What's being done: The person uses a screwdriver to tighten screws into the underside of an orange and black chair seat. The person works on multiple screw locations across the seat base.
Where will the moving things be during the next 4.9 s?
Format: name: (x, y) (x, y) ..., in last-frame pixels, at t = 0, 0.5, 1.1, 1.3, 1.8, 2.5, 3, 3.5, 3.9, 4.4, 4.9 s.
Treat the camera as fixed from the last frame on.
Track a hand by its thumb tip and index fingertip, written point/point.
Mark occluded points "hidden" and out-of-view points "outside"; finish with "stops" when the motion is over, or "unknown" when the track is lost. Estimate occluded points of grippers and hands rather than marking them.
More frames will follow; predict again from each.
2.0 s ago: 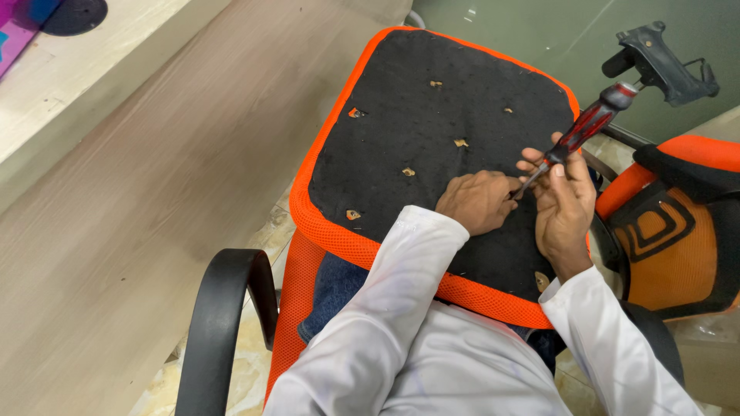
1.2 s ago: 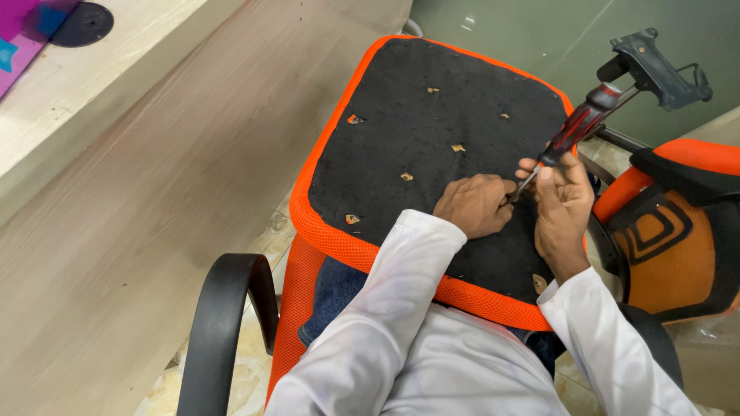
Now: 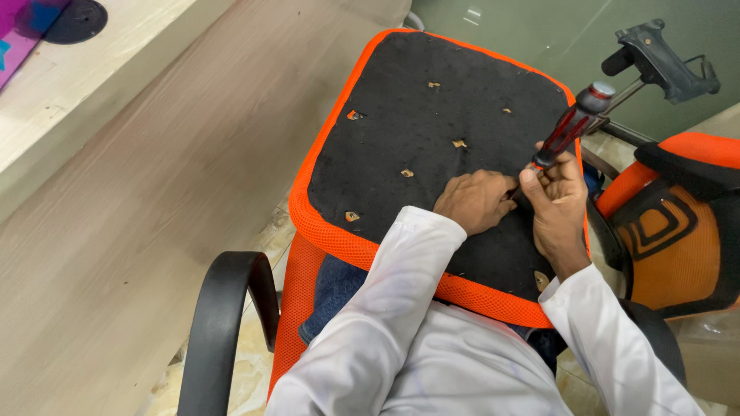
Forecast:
red and black screwdriver: (563, 135) (555, 137) (571, 132) (562, 134) (582, 141) (570, 142) (565, 136) (571, 144) (574, 147) (582, 151) (581, 147)
left hand: (514, 207)/(508, 200) (515, 213)/(503, 205) (515, 207)/(516, 192) (517, 212)/(502, 205) (513, 205)/(523, 190) (514, 211)/(506, 206) (498, 210)/(505, 202) (509, 208)/(516, 197) stops
right hand: (524, 174)/(538, 149) (527, 175)/(547, 155) (549, 169)/(551, 138) (535, 169)/(549, 147) (536, 170)/(548, 140) (524, 176)/(550, 155) (530, 175)/(548, 153) (526, 176)/(540, 155) (526, 177)/(554, 158) (525, 178)/(540, 158) (564, 170)/(561, 134)

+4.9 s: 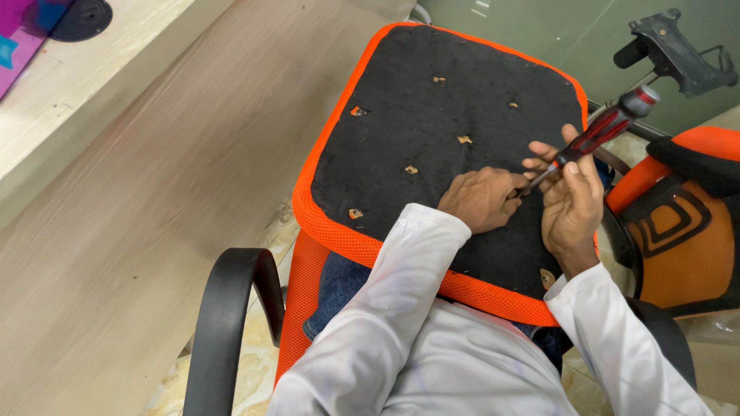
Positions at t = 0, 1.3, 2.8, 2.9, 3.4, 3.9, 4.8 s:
red and black screwdriver: (589, 140) (565, 136) (582, 140) (591, 144) (576, 136) (577, 145) (565, 134)
right hand: (571, 164)/(568, 127) (529, 172)/(549, 151) (534, 170)/(553, 147) (543, 169)/(553, 141) (534, 169)/(553, 150) (525, 174)/(538, 163) (530, 171)/(548, 149)

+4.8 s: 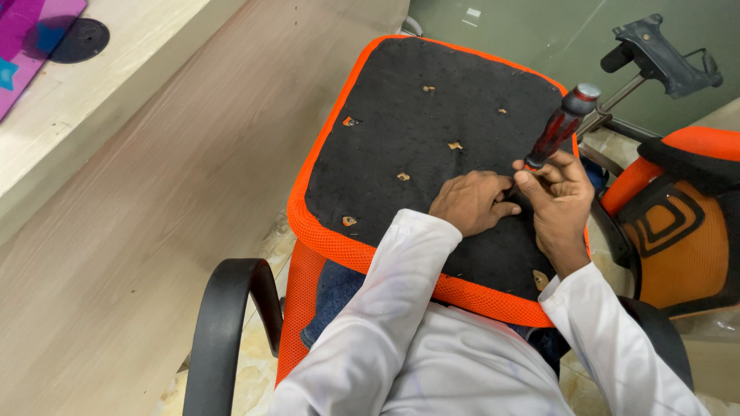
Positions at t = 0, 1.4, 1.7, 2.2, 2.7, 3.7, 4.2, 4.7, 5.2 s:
red and black screwdriver: (554, 136) (557, 142) (576, 146) (552, 136) (549, 140) (578, 145) (578, 148) (571, 146) (564, 145)
left hand: (516, 213)/(504, 201) (513, 209)/(504, 204) (508, 206)/(514, 195) (497, 208)/(499, 204) (507, 204)/(502, 204) (510, 204)/(506, 200) (509, 204)/(505, 203) (519, 212)/(510, 199) (507, 207)/(507, 202)
right hand: (522, 174)/(539, 151) (517, 178)/(543, 156) (523, 171)/(527, 157) (529, 175)/(541, 151) (518, 179)/(531, 158) (559, 165)/(543, 145) (571, 167)/(544, 147) (554, 169)/(548, 144) (529, 172)/(541, 150)

